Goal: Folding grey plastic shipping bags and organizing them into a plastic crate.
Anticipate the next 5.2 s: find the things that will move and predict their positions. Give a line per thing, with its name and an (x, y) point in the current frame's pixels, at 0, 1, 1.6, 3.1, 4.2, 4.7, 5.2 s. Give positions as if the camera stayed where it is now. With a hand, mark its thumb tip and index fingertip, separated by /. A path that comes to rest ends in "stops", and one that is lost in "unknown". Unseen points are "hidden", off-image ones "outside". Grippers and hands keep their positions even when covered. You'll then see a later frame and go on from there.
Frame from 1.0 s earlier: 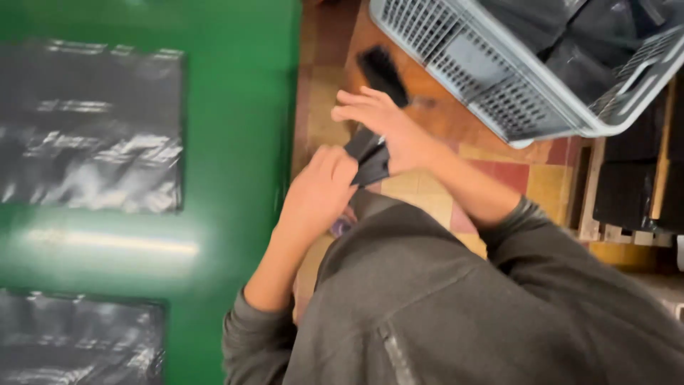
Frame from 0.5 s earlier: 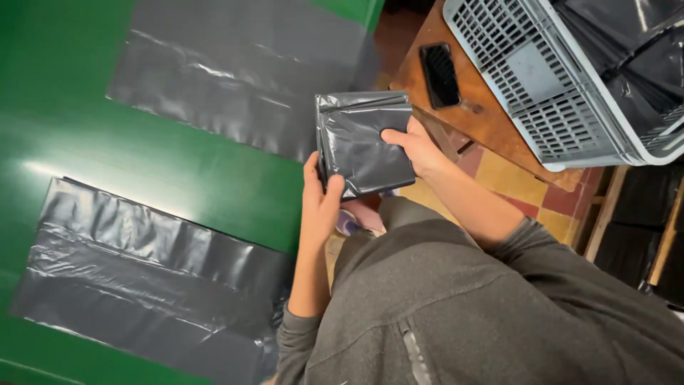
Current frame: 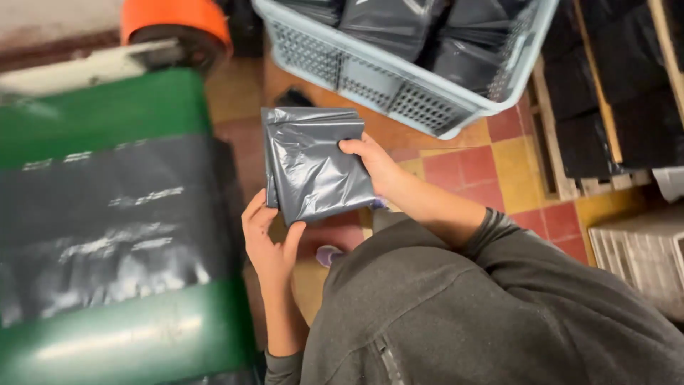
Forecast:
small folded grey plastic bag: (317, 163) (497, 74) (478, 76) hidden hidden hidden hidden
grey plastic shipping bag: (115, 228) (115, 228) (115, 228) (200, 298) (199, 321) (192, 304) (216, 256)
left hand: (304, 219)/(275, 211) (476, 73)/(469, 61) (522, 112)/(514, 104) outside outside (235, 376)/outside (169, 338)/(192, 330)
right hand: (341, 146)/(330, 133) (533, 48)/(531, 34) (502, 68)/(508, 46) (130, 288)/(106, 280) (169, 309)/(157, 324) (219, 339)/(194, 360) (236, 283)/(229, 288)

